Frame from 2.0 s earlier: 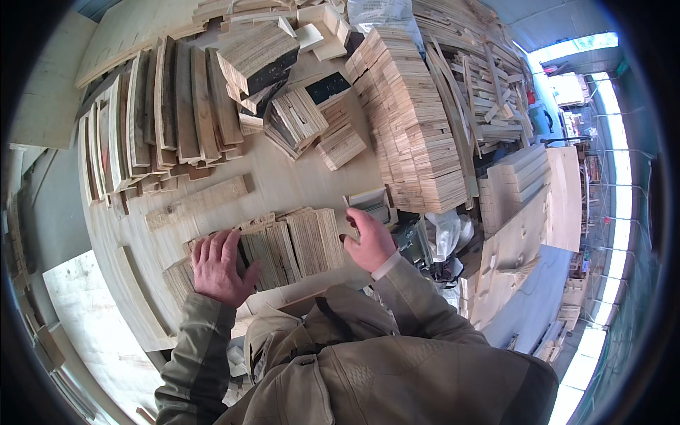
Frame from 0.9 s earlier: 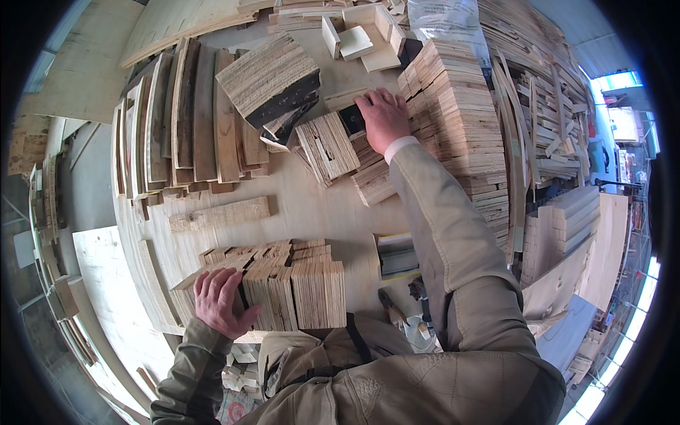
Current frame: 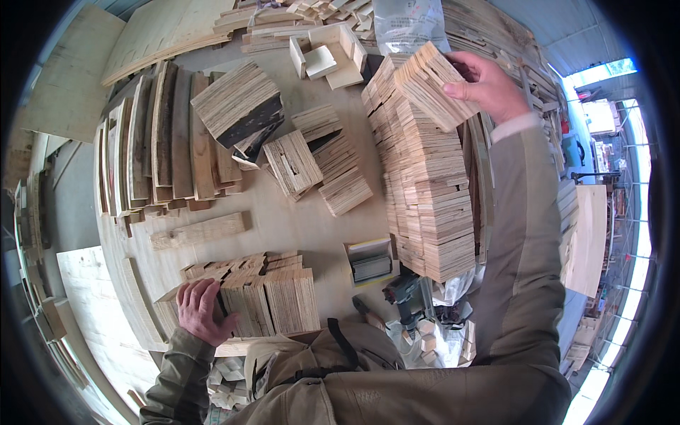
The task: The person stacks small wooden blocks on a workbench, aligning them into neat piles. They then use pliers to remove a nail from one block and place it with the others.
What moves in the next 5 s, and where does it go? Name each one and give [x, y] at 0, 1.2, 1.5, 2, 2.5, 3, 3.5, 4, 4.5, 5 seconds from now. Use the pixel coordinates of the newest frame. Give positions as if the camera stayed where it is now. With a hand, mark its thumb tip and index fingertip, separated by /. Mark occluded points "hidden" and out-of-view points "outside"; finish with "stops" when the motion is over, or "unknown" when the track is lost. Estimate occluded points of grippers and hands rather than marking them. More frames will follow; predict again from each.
plywood block with a black face: [436, 87] [429, 109] [430, 109] [421, 60] [416, 59] [414, 60] [416, 55] stops
plywood block with dark gaps: [293, 163] [293, 163] [293, 163] [293, 163] [293, 163] [293, 163] [293, 163] [290, 156] [409, 92] [435, 94]
right hand: [442, 87]/[435, 59] [421, 121]/[450, 88] [424, 122]/[451, 89] [411, 69]/[436, 47] [406, 67]/[431, 48] [406, 68]/[431, 47] [384, 66]/[419, 36] [280, 174]/[308, 130] [424, 117]/[423, 53] [453, 109]/[432, 68]

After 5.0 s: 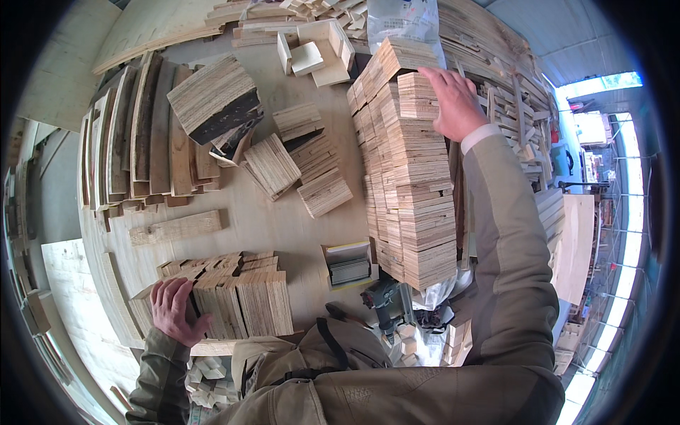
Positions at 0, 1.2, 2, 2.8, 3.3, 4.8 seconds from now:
light plywood block: [273, 164] [273, 164] [273, 164] [269, 160] [415, 141] [435, 131]
right hand: [441, 112]/[422, 69] [435, 114]/[421, 67] [429, 103]/[420, 65] [272, 182]/[287, 135] [440, 158]/[423, 108] [457, 154]/[470, 109]

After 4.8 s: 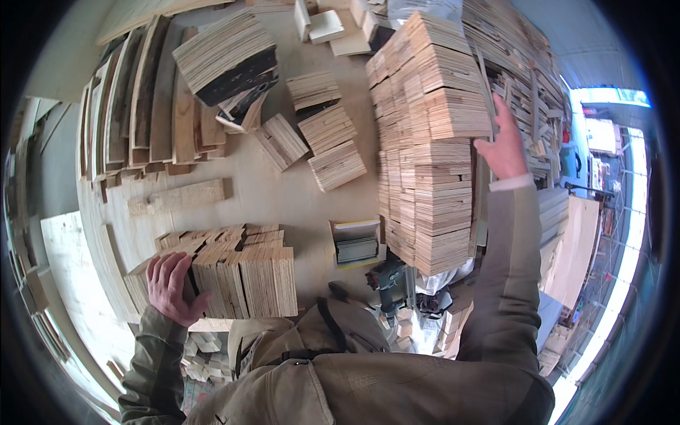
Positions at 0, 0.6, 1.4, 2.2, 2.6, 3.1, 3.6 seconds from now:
plywood block with a dark face: [337, 166] [332, 167] [351, 186] [460, 162] [459, 162] stops
right hand: [479, 139]/[496, 96] [318, 180]/[351, 133] [347, 193]/[403, 127] [447, 151]/[492, 117] [448, 151]/[489, 117] [456, 150]/[500, 112] [230, 100]/[291, 6]

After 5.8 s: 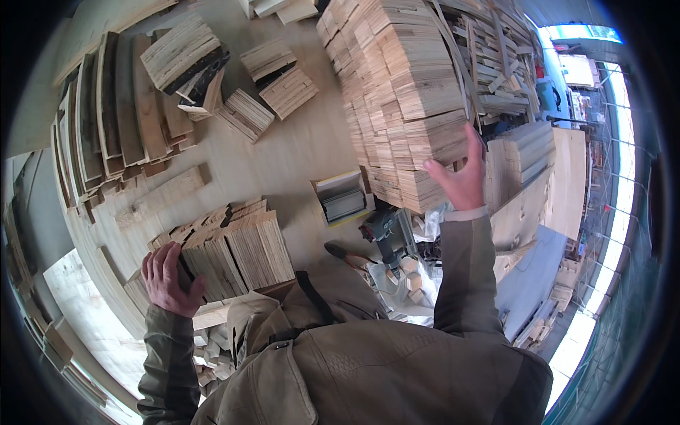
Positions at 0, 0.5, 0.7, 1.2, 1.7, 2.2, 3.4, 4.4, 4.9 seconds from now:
plywood block with a dark brown side: [184, 56] [184, 56] [162, 58] [188, 75] [417, 225] [451, 190] stops
layered plywood block: [288, 92] [288, 92] [288, 92] [288, 92] [288, 92] [288, 92] [288, 92] [287, 93] [298, 141]
right hand: [432, 163]/[468, 125] [267, 118]/[299, 34] [166, 89]/[199, 7] [197, 91]/[219, 15] [414, 252]/[446, 186] [442, 210]/[481, 163] [451, 211]/[490, 167] [285, 116]/[301, 72] [295, 162]/[317, 116]

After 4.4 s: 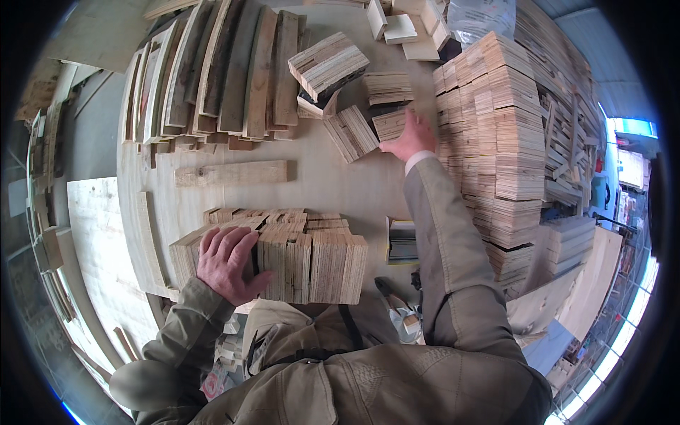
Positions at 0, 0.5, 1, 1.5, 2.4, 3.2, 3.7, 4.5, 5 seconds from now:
plywood block with a pale stripe: [328, 66] [328, 66] [328, 66] [328, 66] [328, 66] [328, 66] [328, 66] [387, 64] [419, 105]
layered plywood block: [393, 126] [391, 175] [370, 198] stops
layered plywood block: [389, 88] [389, 88] [389, 88] [382, 89] [412, 74] [418, 77] hidden hidden [422, 74]
left hand: [266, 274]/[254, 232] [267, 275]/[255, 233] [264, 276]/[252, 234] [266, 279]/[249, 240] [265, 284]/[246, 245] [265, 287]/[246, 246] [266, 285]/[251, 244] stops
right hand: [383, 146]/[409, 110] [378, 193]/[411, 158] [387, 151]/[404, 118] [383, 97]/[377, 77] [415, 79]/[407, 59] [423, 83]/[413, 61] [384, 64]/[373, 20] [391, 82]/[391, 38] [423, 117]/[417, 87]

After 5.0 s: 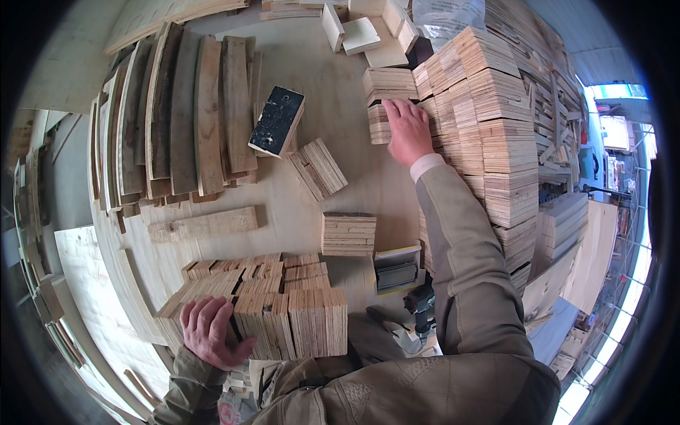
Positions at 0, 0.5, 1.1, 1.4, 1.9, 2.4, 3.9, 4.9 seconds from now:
plywood block with a speckled black face: [277, 121] [277, 121] [277, 121] [277, 121] [282, 131] [377, 169] [401, 151] [414, 153]
right hand: [397, 131]/[386, 100] [369, 133]/[363, 119] [353, 126]/[351, 85] [277, 150]/[274, 74] [295, 155]/[298, 104] [364, 193]/[401, 168] [380, 158]/[393, 148] [361, 142]/[362, 138]

